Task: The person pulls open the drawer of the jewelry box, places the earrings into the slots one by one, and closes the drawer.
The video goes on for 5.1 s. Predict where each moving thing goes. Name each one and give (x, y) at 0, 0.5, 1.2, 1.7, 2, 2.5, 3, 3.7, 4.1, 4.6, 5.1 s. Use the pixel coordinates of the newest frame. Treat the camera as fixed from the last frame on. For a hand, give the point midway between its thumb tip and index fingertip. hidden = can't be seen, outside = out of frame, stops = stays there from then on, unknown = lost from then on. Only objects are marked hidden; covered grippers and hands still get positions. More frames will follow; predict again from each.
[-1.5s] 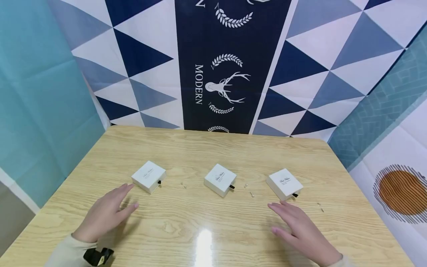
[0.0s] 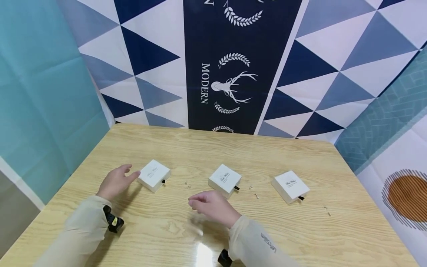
left hand: (141, 168) (143, 169) (147, 173) (151, 173) stops
right hand: (195, 201) (184, 195) (176, 196) (176, 190) (177, 187) (173, 184) (172, 184) (171, 183) (169, 184) (171, 185) (173, 186)

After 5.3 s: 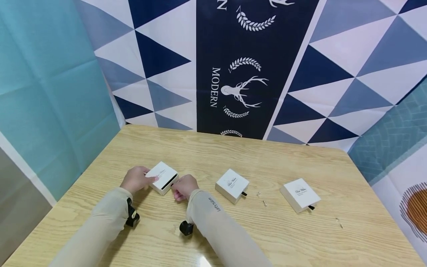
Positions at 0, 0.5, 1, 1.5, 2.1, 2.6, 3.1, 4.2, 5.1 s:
right hand: (181, 189) (182, 191) (176, 192) (178, 193) (180, 195) (183, 197) (184, 200) (188, 203) (199, 183)

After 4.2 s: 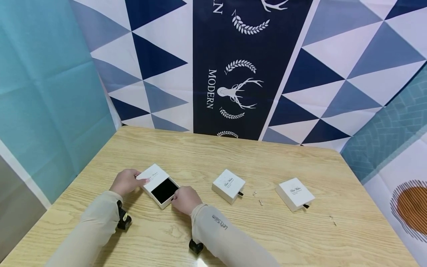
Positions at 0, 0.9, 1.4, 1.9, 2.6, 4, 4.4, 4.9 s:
right hand: (185, 203) (195, 183) (201, 182) (201, 192) stops

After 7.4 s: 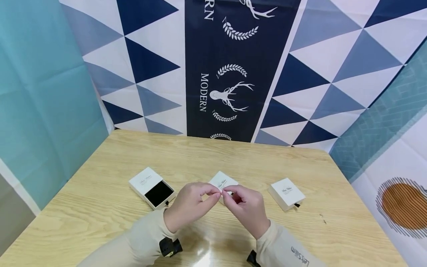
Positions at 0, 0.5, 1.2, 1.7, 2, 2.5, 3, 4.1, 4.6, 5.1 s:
small stud earring: (222, 193) (230, 192) (228, 193) (227, 193) (226, 194) (229, 195) (226, 194) (210, 195) (189, 193) (176, 194)
left hand: (228, 195) (236, 194) (234, 194) (234, 193) (232, 195) (234, 196) (231, 194) (171, 179) (148, 172) (151, 175)
right hand: (231, 192) (234, 192) (234, 195) (233, 196) (232, 195) (233, 196) (232, 195) (217, 198) (196, 193) (183, 195)

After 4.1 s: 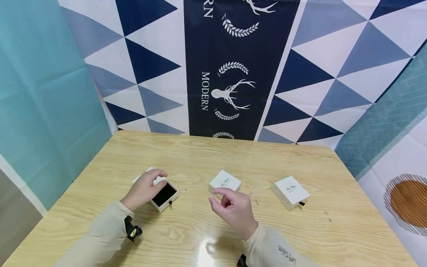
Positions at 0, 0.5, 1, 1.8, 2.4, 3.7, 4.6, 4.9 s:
white jewelry box with sliding drawer: (160, 192) (160, 192) (159, 186) (153, 184) (151, 183) (149, 183) stops
small stud earring: (212, 194) (191, 193) (179, 194) (169, 187) (163, 182) (159, 187) stops
left hand: (174, 178) (151, 172) (154, 175) stops
right hand: (219, 197) (198, 193) (186, 194) (176, 187) (170, 182) (167, 187) stops

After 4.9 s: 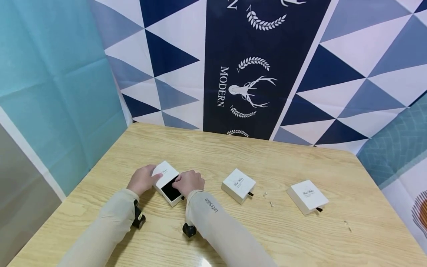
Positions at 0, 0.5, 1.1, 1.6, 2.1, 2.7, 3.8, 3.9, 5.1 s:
right hand: (181, 185) (181, 185) (183, 182) (182, 184) (181, 184) (198, 173) (206, 188) (206, 188) (208, 194)

